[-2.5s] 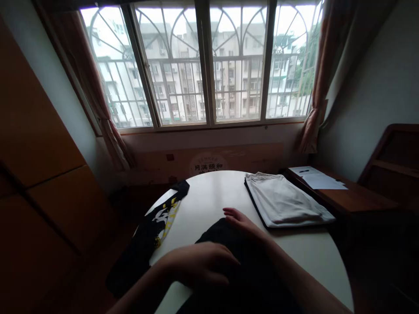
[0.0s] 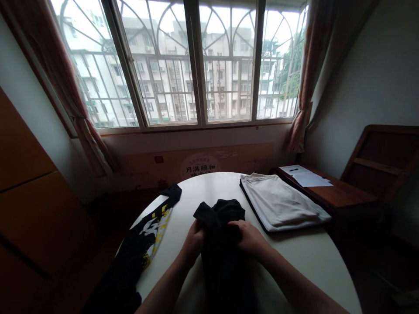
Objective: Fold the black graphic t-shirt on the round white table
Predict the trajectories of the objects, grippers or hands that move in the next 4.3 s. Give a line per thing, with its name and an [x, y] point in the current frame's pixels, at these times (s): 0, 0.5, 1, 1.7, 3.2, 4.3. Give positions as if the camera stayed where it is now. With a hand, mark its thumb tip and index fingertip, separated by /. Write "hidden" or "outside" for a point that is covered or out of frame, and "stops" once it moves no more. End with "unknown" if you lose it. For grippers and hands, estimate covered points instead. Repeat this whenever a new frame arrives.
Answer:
black Nike t-shirt: [224, 253] [220, 250] [221, 224] [224, 227] [223, 229] [220, 244]
left hand: [210, 225]/[211, 216] [190, 212]/[186, 204] [158, 211]/[153, 206] [201, 243]/[213, 242] [222, 248]/[226, 247] [176, 242]/[173, 252]
right hand: [235, 239]/[226, 228] [261, 204]/[257, 197] [291, 193]/[287, 185] [240, 249]/[223, 232] [240, 255]/[231, 241] [282, 249]/[272, 244]

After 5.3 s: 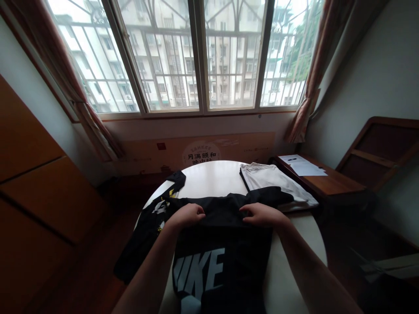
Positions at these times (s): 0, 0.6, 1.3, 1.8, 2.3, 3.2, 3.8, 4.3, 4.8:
black Nike t-shirt: [223, 249] [222, 250] [226, 247] [233, 264] [229, 253] [223, 240] [217, 227] [218, 232] [220, 238]
left hand: [203, 213]/[204, 215] [192, 212]/[199, 212] [223, 278]/[229, 278] [235, 293]/[226, 294] [253, 303]/[238, 281] [178, 192]/[184, 188] [190, 168]/[195, 161] [206, 221]/[210, 223] [216, 299]/[213, 282]
right hand: [244, 219]/[238, 210] [247, 204]/[237, 201] [237, 252]/[230, 243] [252, 235]/[242, 229] [245, 214]/[236, 213] [254, 167]/[254, 170] [240, 163]/[238, 161] [254, 201]/[249, 194] [264, 190]/[262, 190]

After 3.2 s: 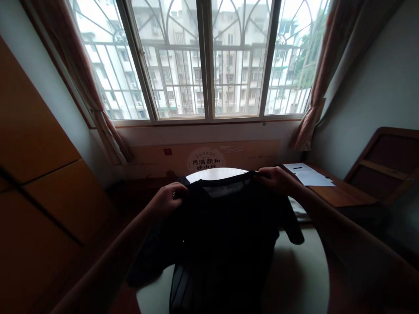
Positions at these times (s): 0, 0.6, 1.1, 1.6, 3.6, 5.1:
black Nike t-shirt: [223, 249] [219, 235] [219, 240] [221, 246] [236, 263] [221, 238]
left hand: [183, 200]/[189, 196] [195, 175]/[200, 169] [208, 229]/[212, 231] [215, 308]/[213, 290] [147, 312]/[147, 296] [169, 187]/[169, 186]
right hand: [255, 178]/[255, 180] [243, 172]/[241, 170] [256, 211]/[251, 203] [267, 200]/[264, 200] [336, 309]/[328, 280] [200, 200]/[204, 191]

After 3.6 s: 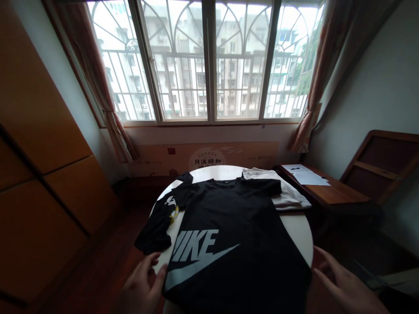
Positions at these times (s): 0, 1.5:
black Nike t-shirt: [232, 235] [221, 225]
left hand: [161, 263]/[159, 257] [174, 179]/[174, 179]
right hand: [312, 268]/[309, 251] [202, 191]/[205, 184]

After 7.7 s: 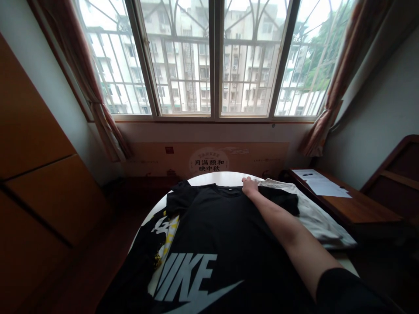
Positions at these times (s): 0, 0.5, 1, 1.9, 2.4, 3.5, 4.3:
right hand: [241, 187]/[241, 182] [234, 196]/[228, 186] [223, 231]/[214, 229] [200, 218]/[197, 209] [209, 185]/[201, 189] [212, 197]/[208, 192] [190, 198]/[191, 190]

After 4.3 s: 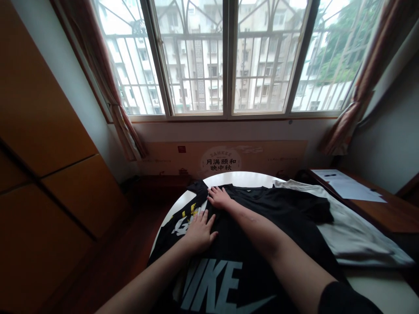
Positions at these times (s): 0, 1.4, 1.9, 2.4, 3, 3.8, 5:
black Nike t-shirt: [255, 257] [253, 255] [258, 254] [250, 251] [250, 251] [251, 250] [246, 249]
left hand: [218, 233]/[215, 216] [276, 215]/[274, 200] [282, 182]/[282, 185] [278, 192]/[276, 192] [275, 191]/[273, 188] [276, 183]/[276, 173] [297, 209]/[293, 199]
right hand: [207, 198]/[208, 189] [318, 195]/[319, 195] [301, 197]/[294, 186] [314, 223]/[304, 205] [311, 220]/[294, 209] [314, 220]/[302, 210] [313, 221]/[302, 213]

